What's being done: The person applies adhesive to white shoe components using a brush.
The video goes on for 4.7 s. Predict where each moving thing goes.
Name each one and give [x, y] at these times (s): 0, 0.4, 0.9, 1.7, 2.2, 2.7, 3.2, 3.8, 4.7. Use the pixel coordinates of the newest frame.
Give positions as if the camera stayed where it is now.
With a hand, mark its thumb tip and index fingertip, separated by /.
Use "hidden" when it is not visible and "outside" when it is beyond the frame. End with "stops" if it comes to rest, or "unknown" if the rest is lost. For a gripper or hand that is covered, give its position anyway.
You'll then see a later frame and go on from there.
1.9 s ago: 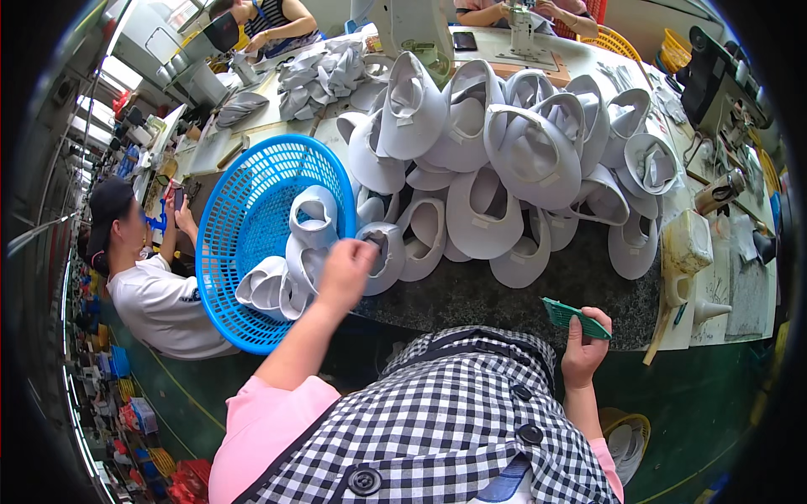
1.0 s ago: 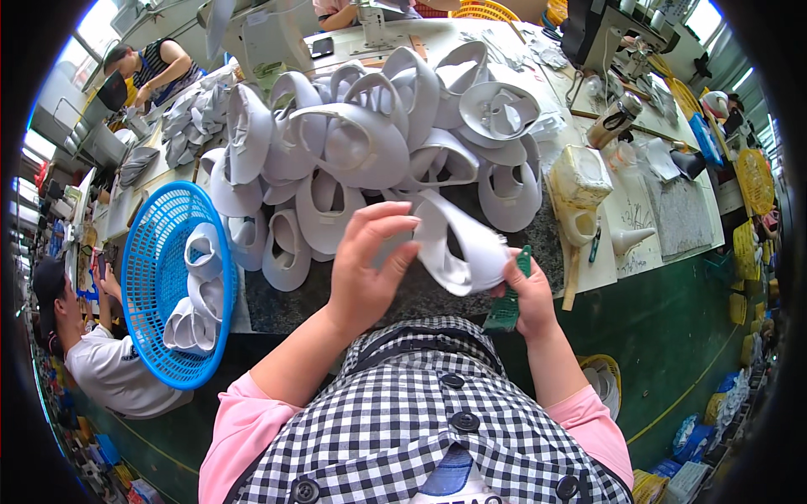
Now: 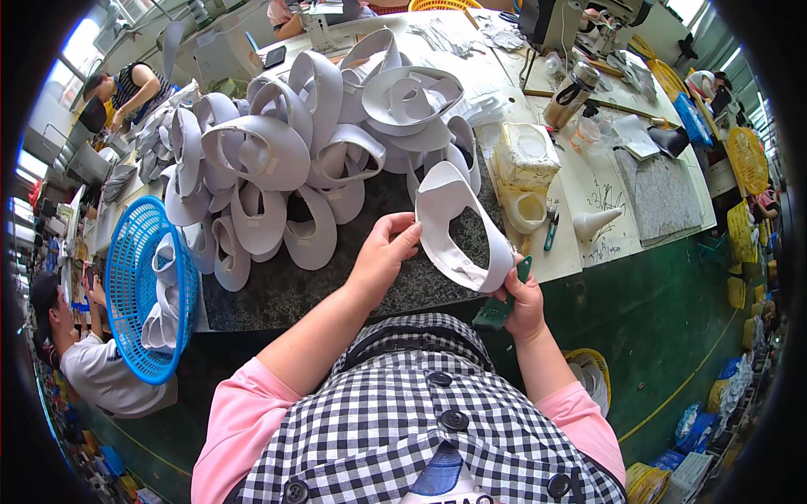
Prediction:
green glue brush: [501, 300] [461, 296] [557, 246] [529, 233] [435, 238] [448, 240] [430, 287] [453, 220] [419, 251]
white shoe upper: [462, 229] [411, 255] [393, 255] [407, 250] [409, 253] [412, 236] [417, 252] [414, 216] [392, 242]
left hand: [416, 225]/[416, 220] [407, 233]/[408, 235] [384, 254]/[388, 251] [396, 250]/[395, 241] [397, 251]/[398, 242] [408, 249]/[409, 232] [411, 272]/[392, 250] [402, 237]/[391, 232] [378, 278]/[369, 270]
right hand: [507, 270]/[503, 266] [440, 304]/[439, 289] [579, 227]/[566, 226] [539, 224]/[538, 221] [440, 237]/[442, 225] [452, 238]/[457, 226] [436, 286]/[434, 270] [455, 224]/[454, 214] [421, 247]/[424, 235]

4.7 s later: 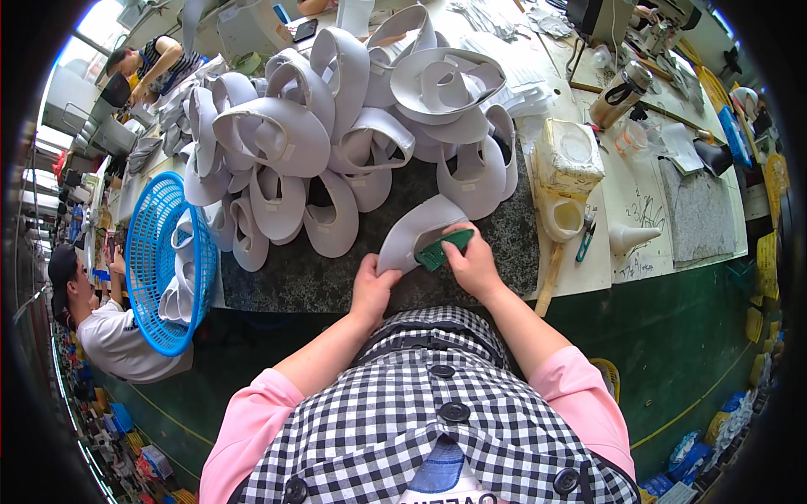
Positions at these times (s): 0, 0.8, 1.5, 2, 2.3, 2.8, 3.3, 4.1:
green glue brush: [443, 248] [586, 226] [452, 239] [425, 279] [424, 267] [427, 277] [520, 249] [594, 228]
white shoe upper: [417, 233] [401, 255] [405, 256] [409, 256] [409, 255] [413, 253] [408, 253] [420, 234]
left hand: [397, 272]/[390, 263] [376, 275]/[372, 266] [381, 277]/[387, 276] [381, 280]/[392, 278] [385, 281]/[395, 281] [386, 284]/[394, 283] [418, 233]/[409, 226] [429, 265]/[436, 247]
right hand: [446, 245]/[450, 232] [591, 224]/[598, 218] [458, 232]/[461, 208] [438, 275]/[416, 273] [434, 267]/[423, 257] [426, 283]/[421, 275] [526, 243]/[531, 233] [599, 222]/[606, 215]

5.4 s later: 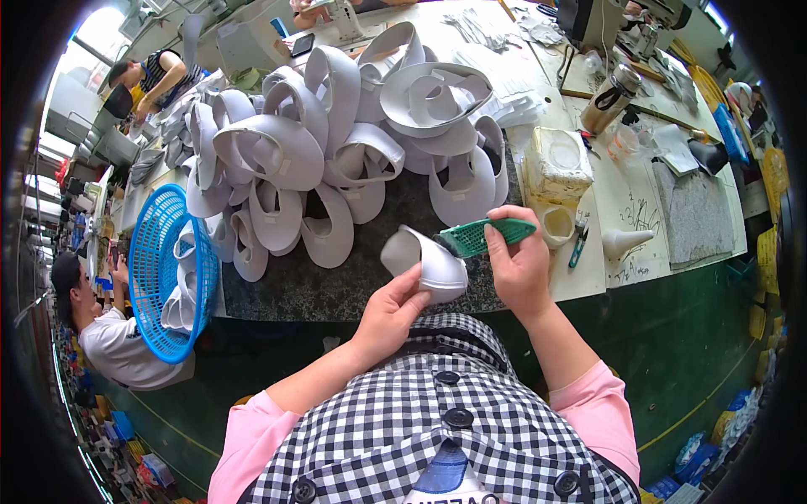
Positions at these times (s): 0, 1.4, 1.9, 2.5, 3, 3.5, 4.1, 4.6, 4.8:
green glue brush: [485, 236] [517, 265] [579, 224] [513, 229] [426, 255] [406, 267] [407, 274] [427, 276] [418, 289]
white shoe upper: [424, 263] [416, 259] [405, 266] [405, 274] [396, 271] [395, 266] [398, 263] [398, 265] [413, 257]
left hand: [429, 297]/[431, 261] [391, 251]/[401, 237] [386, 264]/[392, 245] [379, 260]/[401, 251] [367, 250]/[393, 242] [368, 278]/[382, 274] [382, 286]/[390, 277] [380, 281]/[389, 270] [381, 274]/[390, 265]
right hand: [487, 239]/[494, 223] [525, 271]/[528, 263] [584, 221]/[591, 213] [520, 221]/[526, 206] [431, 254]/[425, 241] [411, 268]/[409, 255] [417, 280]/[406, 271] [429, 277]/[422, 268] [432, 295]/[413, 289]

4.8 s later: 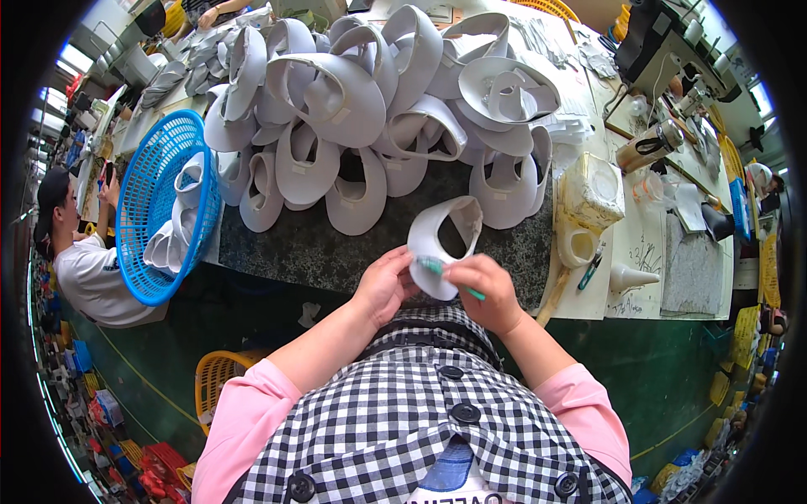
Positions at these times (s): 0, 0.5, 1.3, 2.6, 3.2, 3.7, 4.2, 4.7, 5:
green glue brush: [451, 277] [447, 250] [486, 238] [602, 265] [518, 275] [508, 272] [511, 279] [521, 283] [518, 277]
white shoe upper: [443, 243] [425, 229] [423, 230] [438, 241] [459, 244] [458, 237] [458, 230] stops
left hand: [406, 253]/[415, 245] [394, 257]/[403, 251] [395, 264]/[405, 256] [412, 259]/[417, 243] [451, 249]/[456, 239] [436, 240]/[446, 243] [435, 239]/[445, 241] [429, 232]/[442, 232] [433, 230]/[444, 233]
right hand: [461, 286]/[450, 277] [447, 251]/[450, 240] [483, 244]/[487, 236] [608, 260]/[614, 255] [515, 276]/[525, 266] [508, 273]/[513, 264] [507, 277]/[507, 269] [518, 285]/[516, 275] [515, 283]/[514, 271]

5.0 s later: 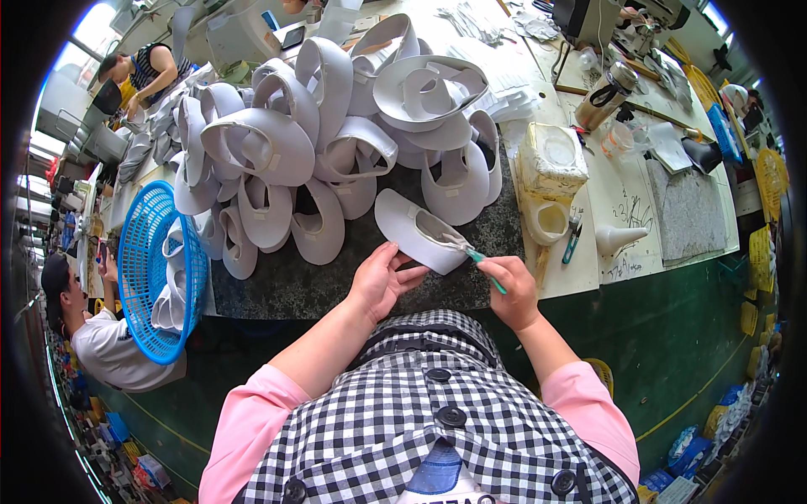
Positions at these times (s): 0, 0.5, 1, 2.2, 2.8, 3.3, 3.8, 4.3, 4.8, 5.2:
green glue brush: [485, 270] [455, 287] [456, 247] [414, 281] [453, 293] [423, 298] [431, 302] [531, 291] [570, 228] [572, 229]
white shoe upper: [421, 232] [417, 233] [286, 262] [170, 233] stops
white shoe upper: [190, 139] [190, 139] [190, 139] [190, 139] [133, 141] [369, 295] [390, 269] [404, 267] [410, 259] [410, 243]
left hand: [392, 243]/[407, 242] [389, 248]/[404, 245] [273, 285]/[273, 258] [149, 220]/[149, 222] [145, 141]/[151, 141] [379, 297]/[373, 285] [385, 256]/[396, 265] [397, 254]/[390, 245] [406, 238]/[406, 233] [403, 229]/[407, 224]
right hand: [486, 275]/[477, 265] [460, 285]/[458, 275] [466, 248]/[468, 231] [420, 283]/[427, 269] [463, 295]/[468, 283] [420, 309]/[416, 286] [423, 306]/[422, 292] [543, 265]/[533, 257] [573, 226]/[578, 216] [575, 223]/[579, 218]

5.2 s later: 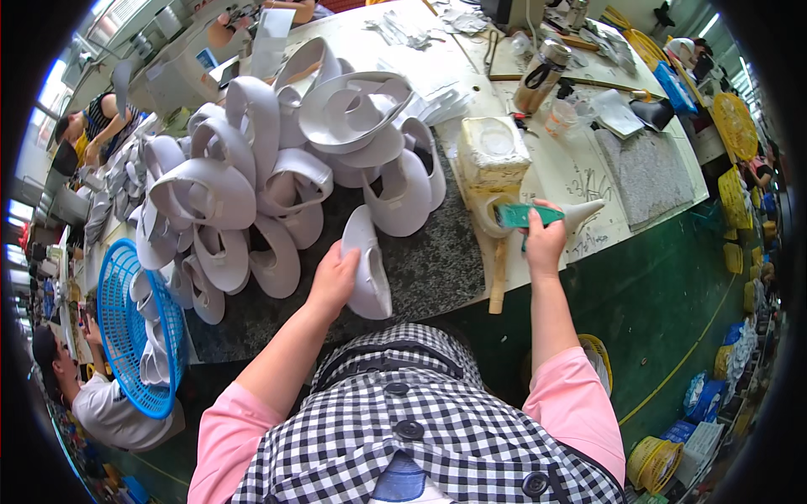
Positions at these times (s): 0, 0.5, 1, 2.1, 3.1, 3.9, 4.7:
green glue brush: [527, 217] [404, 262] [407, 277] [389, 274] [390, 275] [520, 213] [357, 266]
white shoe upper: [366, 262] [379, 265] [380, 256] [362, 289] [356, 269] [366, 274] [385, 277]
left hand: [356, 249]/[361, 243] [367, 251]/[370, 239] [361, 255]/[364, 238] [358, 305]/[346, 289] [340, 292]/[337, 290] [332, 283]/[331, 283] [337, 293]/[347, 293]
right hand: [530, 210]/[533, 204] [406, 260]/[405, 251] [410, 272]/[409, 260] [390, 271]/[388, 256] [395, 266]/[394, 256] [522, 209]/[526, 200] [360, 267]/[355, 258]

